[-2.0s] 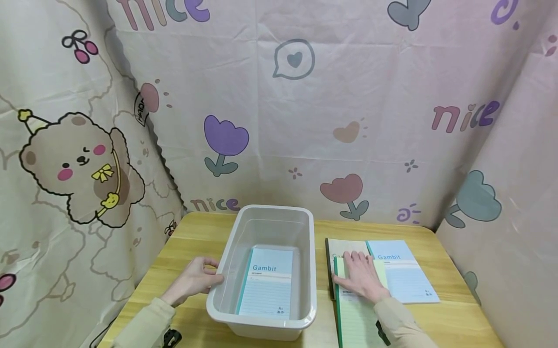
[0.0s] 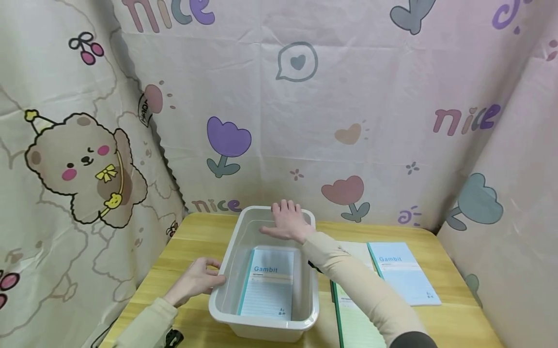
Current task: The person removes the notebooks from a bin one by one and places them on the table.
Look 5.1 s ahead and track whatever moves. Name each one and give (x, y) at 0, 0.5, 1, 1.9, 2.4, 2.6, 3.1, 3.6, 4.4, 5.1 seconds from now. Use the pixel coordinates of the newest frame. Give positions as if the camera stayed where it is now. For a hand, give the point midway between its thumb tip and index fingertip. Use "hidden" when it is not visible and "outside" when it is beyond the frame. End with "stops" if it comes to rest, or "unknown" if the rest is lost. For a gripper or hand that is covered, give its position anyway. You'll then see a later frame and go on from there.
light blue Gambit notebook: (269, 284) (269, 284) (269, 284) (269, 284) (269, 284) (269, 284) (265, 286) (266, 285) (273, 276) (277, 266)
right hand: (261, 223) (247, 227) (245, 247) (249, 266) (249, 265) (249, 265) (252, 265) (251, 268) (252, 252) (253, 240)

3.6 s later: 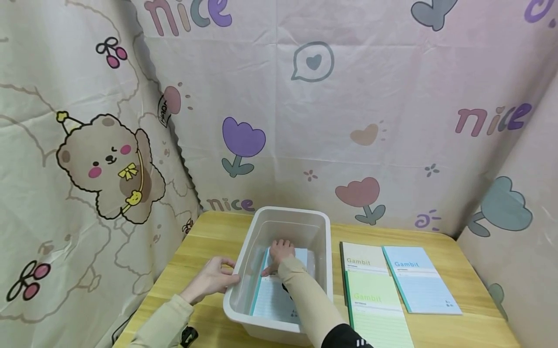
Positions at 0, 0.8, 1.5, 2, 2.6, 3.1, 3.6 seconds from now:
light blue Gambit notebook: (279, 285) (286, 276) (290, 266) (293, 248) (319, 209) (385, 240) (435, 288)
right hand: (264, 267) (264, 252) (265, 240) (264, 220) (286, 178) (348, 209) (399, 256)

